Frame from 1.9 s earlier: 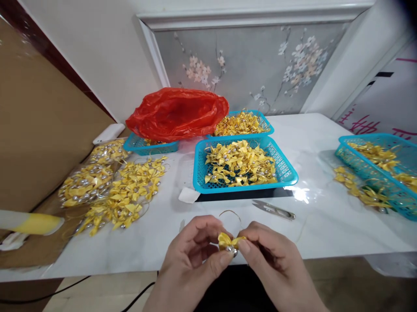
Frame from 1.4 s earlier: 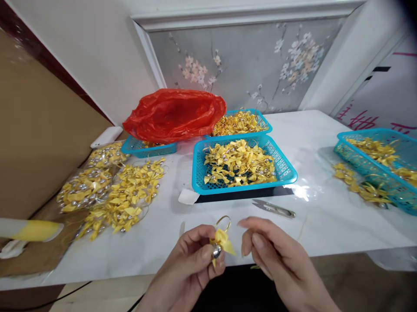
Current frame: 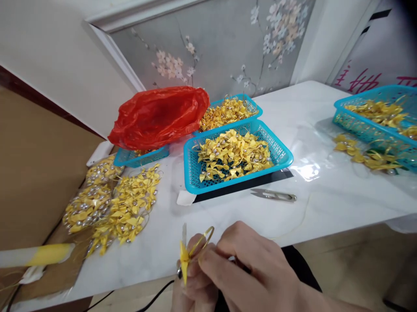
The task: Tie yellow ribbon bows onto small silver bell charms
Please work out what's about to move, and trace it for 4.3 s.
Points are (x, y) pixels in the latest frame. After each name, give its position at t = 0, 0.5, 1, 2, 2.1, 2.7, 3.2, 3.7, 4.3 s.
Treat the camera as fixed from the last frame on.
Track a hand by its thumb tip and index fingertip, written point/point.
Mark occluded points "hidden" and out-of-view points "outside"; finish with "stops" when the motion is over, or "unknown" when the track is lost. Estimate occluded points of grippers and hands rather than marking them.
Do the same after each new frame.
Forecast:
yellow ribbon bow with silver bell and gold loop: (186, 261) (216, 251) (231, 258) (227, 241) (227, 241) (227, 242) stops
right hand: (211, 256)/(207, 279) (233, 245)/(218, 257) (244, 248)/(237, 265) (239, 253)/(224, 252) (241, 253)/(224, 251) (246, 251)/(226, 250) (244, 247)/(232, 253) stops

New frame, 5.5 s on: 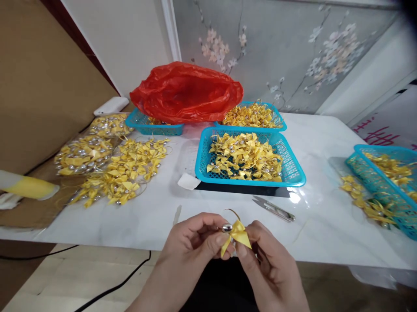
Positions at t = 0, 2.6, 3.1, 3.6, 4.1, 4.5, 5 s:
yellow ribbon bow with silver bell and gold loop: (235, 233) (228, 245) (230, 239) (223, 205) (229, 217) stops
left hand: (228, 233)/(231, 232) (229, 238)/(216, 213) (231, 232)/(227, 220) (214, 205)/(223, 208) (226, 227)/(231, 211) (224, 228)/(230, 212) (224, 227)/(228, 208)
right hand: (239, 242)/(229, 250) (248, 252)/(246, 252) (234, 219)/(240, 244) unknown

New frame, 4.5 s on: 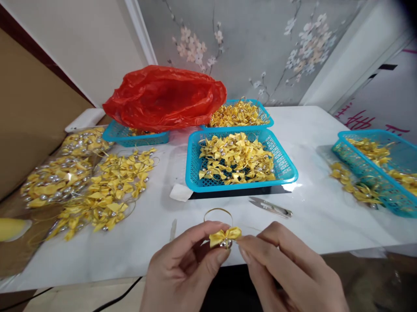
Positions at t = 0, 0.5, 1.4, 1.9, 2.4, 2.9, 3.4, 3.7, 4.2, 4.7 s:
yellow ribbon bow with silver bell and gold loop: (225, 237) (225, 236) (227, 235) (228, 236) (236, 238) (236, 239) (238, 253) (239, 264) (235, 264) (233, 266)
left hand: (224, 246)/(227, 229) (224, 245)/(225, 225) (222, 243)/(231, 230) (221, 245)/(227, 238) (220, 245)/(236, 252) (227, 240)/(232, 240) (234, 246)/(233, 248) (233, 251)/(237, 259) (227, 248)/(234, 260) (222, 242)/(225, 268)
right hand: (251, 248)/(236, 246) (254, 248)/(237, 247) (250, 246)/(234, 244) (247, 244)/(237, 251) (245, 242)/(244, 257) (241, 244)/(246, 231) (238, 232)/(240, 245) (233, 242)/(241, 253) (269, 204)/(271, 204) (308, 194)/(324, 203)

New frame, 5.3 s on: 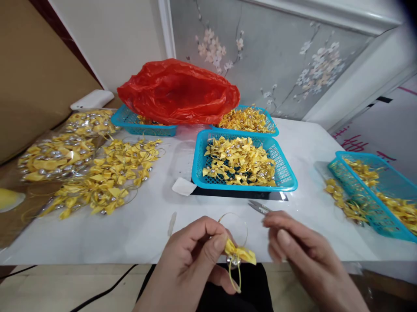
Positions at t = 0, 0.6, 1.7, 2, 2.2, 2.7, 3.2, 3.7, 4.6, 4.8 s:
yellow ribbon bow with silver bell and gold loop: (238, 255) (243, 256) (246, 269) (245, 268) (244, 269) (241, 270) (243, 267) (241, 258) (234, 254) (238, 254)
left hand: (232, 229)/(230, 252) (230, 251)/(246, 260) (246, 274)/(241, 278) (242, 266)/(239, 271) (242, 267)/(238, 273) (233, 257)/(247, 276) (248, 281)/(244, 272) (245, 271)/(250, 260) (242, 265)/(238, 248) (245, 264)/(239, 241)
right hand: (277, 232)/(267, 223) (247, 243)/(248, 270) (243, 234)/(243, 253) (247, 223)/(250, 239) (250, 219)/(253, 236) (252, 219)/(254, 236) (244, 212)/(242, 227) (225, 245)/(228, 257) (243, 244)/(249, 264) (244, 239)/(251, 263)

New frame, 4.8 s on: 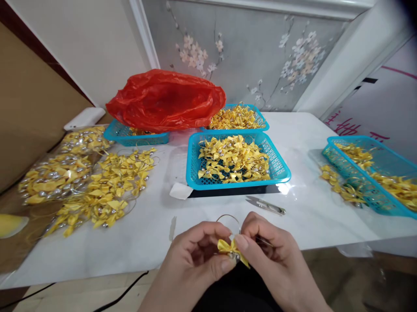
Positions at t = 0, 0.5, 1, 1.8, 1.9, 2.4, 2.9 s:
yellow ribbon bow with silver bell and gold loop: (233, 250) (230, 248) (220, 252) (228, 243) (229, 242) (231, 243) (225, 259)
left hand: (239, 259)/(233, 238) (226, 238)/(228, 239) (212, 239)/(216, 237) (219, 242)/(223, 235) (218, 244)/(226, 239) (220, 249)/(231, 247) (220, 243)/(227, 239)
right hand: (237, 235)/(247, 258) (244, 229)/(239, 240) (291, 203)/(282, 197) (231, 254)/(228, 253) (232, 250)/(230, 250) (233, 252)/(230, 255) (250, 240)/(239, 230)

